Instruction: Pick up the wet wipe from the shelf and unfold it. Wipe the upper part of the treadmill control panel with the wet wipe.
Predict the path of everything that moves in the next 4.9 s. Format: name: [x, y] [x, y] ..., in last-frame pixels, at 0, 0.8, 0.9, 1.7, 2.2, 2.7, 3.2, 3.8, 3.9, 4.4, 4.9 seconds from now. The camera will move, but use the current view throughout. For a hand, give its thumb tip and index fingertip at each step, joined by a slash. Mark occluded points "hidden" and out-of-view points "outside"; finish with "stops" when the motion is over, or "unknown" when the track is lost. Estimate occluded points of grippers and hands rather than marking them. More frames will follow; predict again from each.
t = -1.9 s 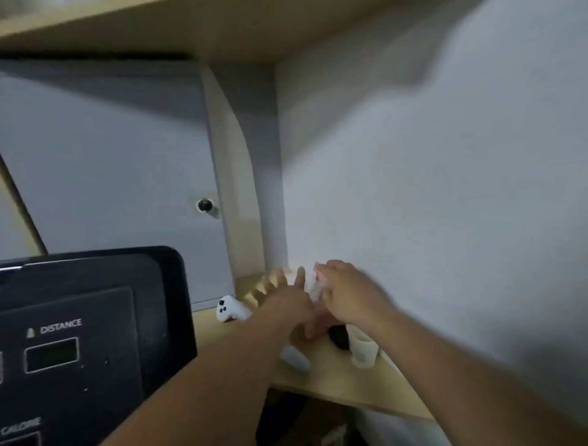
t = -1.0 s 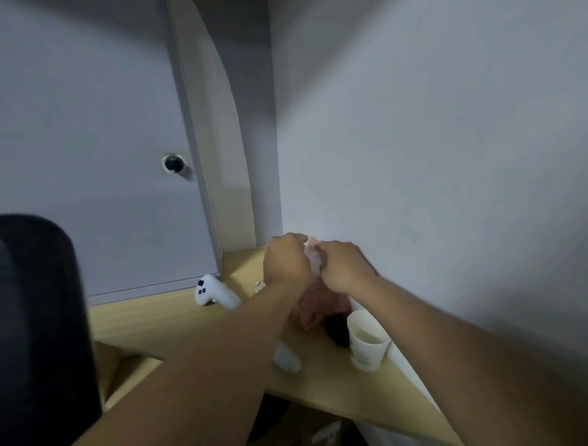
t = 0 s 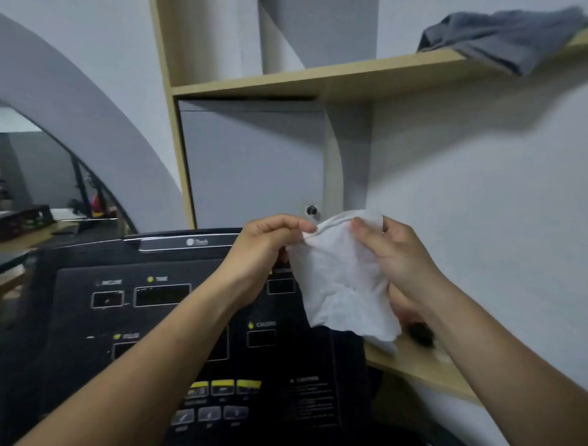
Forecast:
white wet wipe: [342, 276] [78, 355] [78, 362] [111, 278] [103, 261] [87, 250] [86, 254] [86, 289] [87, 298] [90, 277] [112, 269]
left hand: [299, 238]/[316, 234] [44, 363]/[57, 327] [50, 353]/[51, 332] [126, 330]/[124, 286] [99, 293]/[100, 252] [75, 285]/[73, 246] [72, 289]/[69, 249] [80, 350]/[78, 305] [75, 354]/[75, 311] [89, 321]/[85, 280] [110, 306]/[111, 270]
right hand: [352, 220]/[343, 226] [92, 348]/[96, 309] [90, 356]/[91, 312] [151, 255]/[141, 236] [108, 291]/[121, 253] [83, 276]/[92, 238] [82, 280]/[88, 244] [92, 328]/[103, 294] [99, 332]/[110, 297] [99, 316]/[111, 280] [124, 307]/[135, 275]

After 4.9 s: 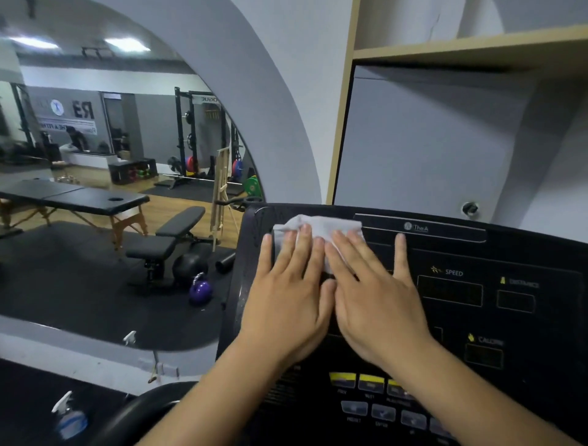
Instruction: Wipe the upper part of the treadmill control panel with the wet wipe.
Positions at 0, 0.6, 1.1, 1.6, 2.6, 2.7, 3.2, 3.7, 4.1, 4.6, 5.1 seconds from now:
white wet wipe: [318, 239] [367, 205] [400, 203] [426, 205] [494, 238] [494, 263] [535, 267] [574, 290] [547, 304] [510, 284] [481, 253]
left hand: [328, 278]/[316, 240] [377, 238]/[368, 198] [422, 240]/[408, 197] [447, 247]/[432, 206] [512, 295]/[495, 246] [517, 329]/[493, 275] [541, 331]/[531, 280] outside/[558, 302] [567, 377]/[537, 320] [524, 350]/[498, 297] [491, 311]/[471, 264]
right hand: [336, 283]/[333, 249] [379, 245]/[374, 200] [414, 248]/[412, 207] [443, 254]/[442, 210] [502, 301]/[502, 252] [498, 333]/[502, 279] [542, 336]/[546, 282] [571, 351]/[578, 305] [546, 368]/[557, 317] [507, 344]/[521, 296] [480, 309]/[490, 267]

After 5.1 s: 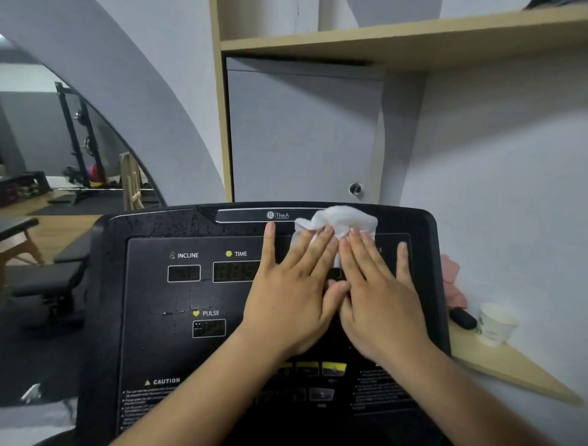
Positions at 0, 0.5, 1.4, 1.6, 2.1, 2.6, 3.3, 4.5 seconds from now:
white wet wipe: [334, 230] [306, 227] [255, 224] [247, 274] [224, 271] [199, 259] [157, 244] [117, 280]
left hand: [341, 280]/[330, 241] [308, 275]/[302, 239] [260, 267]/[253, 231] [253, 330]/[246, 287] [223, 327]/[220, 282] [198, 319]/[199, 271] [172, 295]/[161, 253] [140, 330]/[126, 286]
right hand: [337, 280]/[347, 241] [310, 275]/[320, 236] [268, 275]/[273, 234] [257, 339]/[262, 286] [234, 334]/[241, 279] [198, 318]/[217, 269] [146, 303]/[172, 250] [118, 344]/[139, 292]

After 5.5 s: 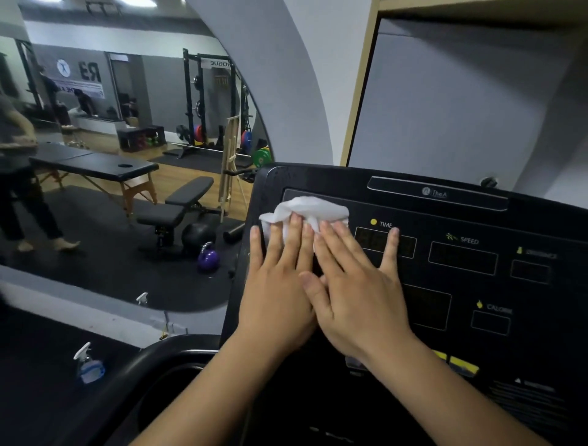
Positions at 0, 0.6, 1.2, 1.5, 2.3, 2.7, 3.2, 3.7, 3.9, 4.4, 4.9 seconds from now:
white wet wipe: [306, 219] [333, 241] [374, 280] [405, 246] [456, 232] [478, 244] [513, 257] [560, 257] [551, 321] outside outside
left hand: [320, 271]/[301, 226] [345, 301]/[333, 253] [391, 335]/[374, 289] [410, 312]/[401, 258] [460, 299]/[446, 246] [476, 310]/[465, 257] [504, 317]/[498, 268] [558, 324]/[547, 265] [550, 412]/[534, 346] [583, 434]/[569, 366] outside/[561, 390]
right hand: [304, 264]/[317, 238] [331, 301]/[343, 266] [375, 345]/[380, 310] [406, 307]/[408, 271] [462, 276]/[460, 244] [485, 289]/[482, 255] [521, 307]/[519, 272] [561, 303]/[559, 268] [548, 378]/[549, 334] [581, 396]/[580, 348] [585, 430]/outside

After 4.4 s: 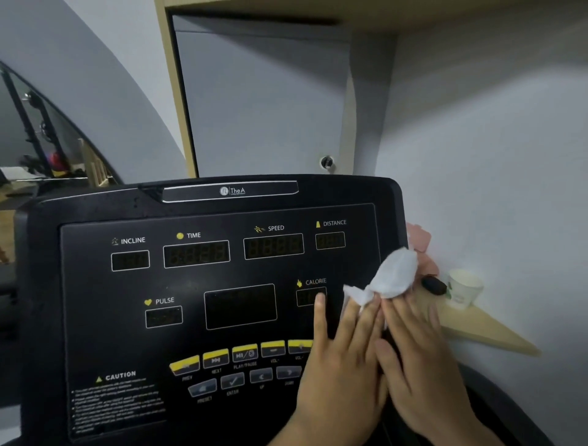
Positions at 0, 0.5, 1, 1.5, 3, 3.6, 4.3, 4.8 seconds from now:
white wet wipe: [381, 281] [391, 314] [394, 281] [397, 300] [373, 302] [349, 282] [292, 283] [250, 280]
left hand: [390, 360]/[377, 307] [386, 386]/[376, 330] [352, 298]/[364, 291] [338, 290]/[351, 282] [362, 352]/[353, 299] [329, 316]/[315, 266] [294, 330]/[284, 284] [246, 331]/[231, 282]
right hand: [378, 333]/[379, 290] [384, 359]/[388, 313] [409, 297]/[403, 279] [415, 273]/[420, 276] [378, 340]/[373, 303] [333, 312]/[336, 267] [304, 328]/[301, 283] [265, 331]/[263, 280]

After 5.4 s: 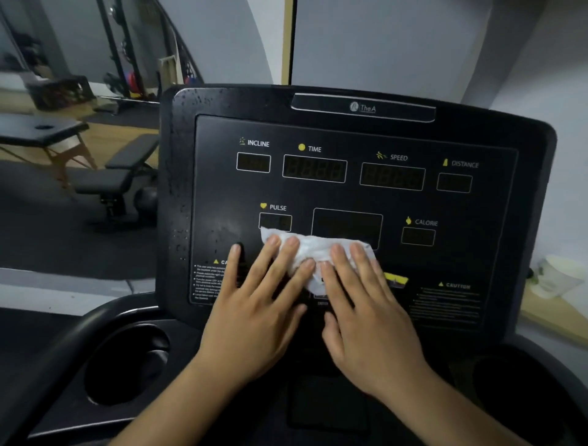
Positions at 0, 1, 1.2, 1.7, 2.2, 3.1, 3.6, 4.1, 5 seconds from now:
white wet wipe: [317, 257] [208, 279] [199, 269] [197, 121] [198, 197] [237, 193] [286, 201] [327, 245] [387, 272]
left hand: [300, 299]/[304, 257] [201, 332]/[192, 289] [197, 315]/[193, 276] [198, 163]/[197, 126] [199, 242]/[195, 205] [236, 238]/[233, 199] [284, 247]/[279, 206] [324, 299]/[317, 250] [379, 329]/[376, 277]
right hand: [329, 310]/[329, 258] [225, 335]/[216, 279] [205, 328]/[206, 275] [206, 175]/[207, 123] [216, 253]/[214, 204] [246, 244]/[255, 198] [294, 245]/[302, 202] [336, 296]/[336, 249] [392, 330]/[390, 277]

